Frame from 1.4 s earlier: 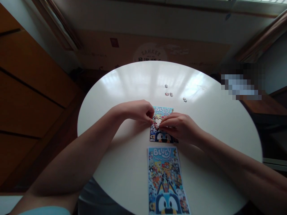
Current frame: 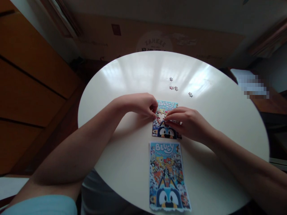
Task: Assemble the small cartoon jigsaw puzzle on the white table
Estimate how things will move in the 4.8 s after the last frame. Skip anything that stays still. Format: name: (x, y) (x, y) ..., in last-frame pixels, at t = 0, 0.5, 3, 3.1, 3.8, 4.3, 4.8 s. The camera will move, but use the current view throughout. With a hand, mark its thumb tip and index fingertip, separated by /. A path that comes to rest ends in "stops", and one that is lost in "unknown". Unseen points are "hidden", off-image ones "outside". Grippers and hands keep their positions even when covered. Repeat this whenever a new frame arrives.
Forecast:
small jigsaw piece: (171, 88) (171, 88) (171, 88) (171, 88) (171, 88) (172, 88) (172, 96)
left hand: (154, 119)/(152, 117) (154, 119)/(152, 117) (147, 85)/(138, 91) (146, 83)/(137, 90) (145, 84)/(137, 90) (147, 85)/(140, 90) (157, 94)/(149, 98)

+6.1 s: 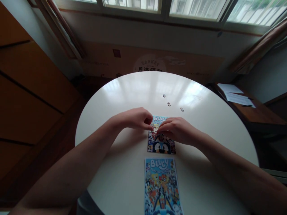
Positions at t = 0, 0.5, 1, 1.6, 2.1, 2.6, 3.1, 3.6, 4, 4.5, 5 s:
left hand: (151, 131)/(146, 129) (150, 131)/(147, 128) (151, 131)/(146, 128) (151, 131)/(147, 128) (152, 131)/(147, 128) (150, 113)/(141, 115) (145, 101)/(137, 107) (141, 98)/(135, 105) (137, 95)/(135, 98) (133, 97)/(133, 93) (134, 98)/(134, 94)
right hand: (162, 132)/(157, 135) (160, 132)/(154, 136) (164, 133)/(154, 136) (167, 129)/(159, 134) (168, 132)/(158, 135) (170, 123)/(162, 126) (193, 98)/(189, 94) (188, 107)/(182, 102) (190, 102)/(186, 96) stops

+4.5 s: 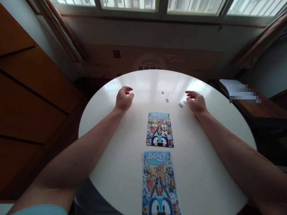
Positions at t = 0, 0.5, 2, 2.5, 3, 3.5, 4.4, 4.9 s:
small jigsaw piece: (180, 105) (180, 105) (180, 105) (178, 105) (177, 103) (171, 117) (165, 121) (164, 122)
left hand: (132, 94)/(132, 90) (132, 95)/(133, 91) (130, 93)/(129, 90) (131, 94)/(131, 91) (132, 94)/(133, 93) (149, 107)/(149, 108) (162, 122)/(162, 123) (163, 123)/(162, 123)
right hand: (189, 99)/(185, 92) (188, 99)/(185, 92) (184, 103)/(182, 103) (179, 105)/(180, 107) (179, 104)/(177, 104) (174, 119)/(173, 118) (167, 126)/(169, 122) (167, 124)/(168, 121)

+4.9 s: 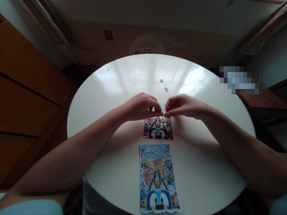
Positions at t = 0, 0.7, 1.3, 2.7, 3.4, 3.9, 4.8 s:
small jigsaw piece: (163, 114) (163, 111) (162, 113) (163, 112) (164, 113) (164, 113) (168, 120)
left hand: (161, 115)/(160, 116) (159, 114)/(157, 115) (160, 113)/(159, 115) (161, 113)/(159, 114) (162, 114)/(160, 114) (162, 114)/(160, 114) (154, 106)/(154, 108)
right hand: (166, 116)/(167, 113) (166, 112)/(163, 111) (166, 115)/(163, 116) (168, 114)/(166, 116) (168, 114)/(166, 115) (168, 115)/(165, 116) (172, 122)/(170, 123)

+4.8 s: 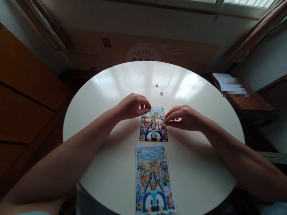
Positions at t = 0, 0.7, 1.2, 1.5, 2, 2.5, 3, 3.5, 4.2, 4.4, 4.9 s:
small jigsaw piece: (163, 123) (158, 125) (157, 126) (157, 125) (158, 126) (172, 100) (176, 97) hidden hidden hidden (178, 99)
small jigsaw piece: (157, 85) (157, 85) (157, 85) (157, 85) (157, 85) (157, 85) (157, 85) (153, 85) (155, 95) (160, 107) (163, 115)
left hand: (150, 110)/(150, 112) (152, 123)/(155, 122) (151, 123)/(155, 123) (151, 123)/(155, 123) (151, 123)/(155, 123) (149, 123)/(153, 123) (146, 117)/(149, 118) (137, 107)/(141, 108) (147, 100)/(147, 98) (156, 108)/(156, 104) (163, 118)/(162, 114)
right hand: (167, 125)/(165, 126) (162, 129)/(160, 130) (162, 128)/(159, 130) (162, 128)/(160, 129) (162, 128)/(160, 129) (175, 105)/(172, 105) (175, 96)/(173, 96) (155, 88)/(156, 87) (157, 97)/(156, 96) (162, 108)/(161, 106) (166, 116)/(165, 114)

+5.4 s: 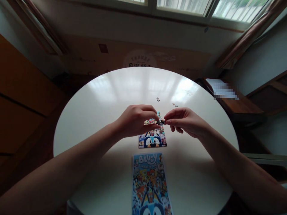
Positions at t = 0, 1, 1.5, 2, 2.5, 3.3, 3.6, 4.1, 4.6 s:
small jigsaw piece: (162, 122) (162, 124) (162, 122) (161, 127) (163, 130) (158, 131) stops
left hand: (160, 127)/(158, 124) (160, 126)/(160, 122) (160, 128)/(158, 125) (161, 128)/(158, 126) (158, 128)/(157, 121) (150, 130)/(155, 135) (150, 130)/(154, 134) (149, 130)/(155, 135) (147, 129)/(155, 135)
right hand: (165, 125)/(163, 121) (163, 125)/(166, 119) (164, 119)/(164, 118) (166, 128)/(163, 125) (166, 131)/(164, 130) (162, 134)/(160, 135) (160, 134)/(158, 136) (162, 134)/(157, 136) (163, 134)/(156, 136)

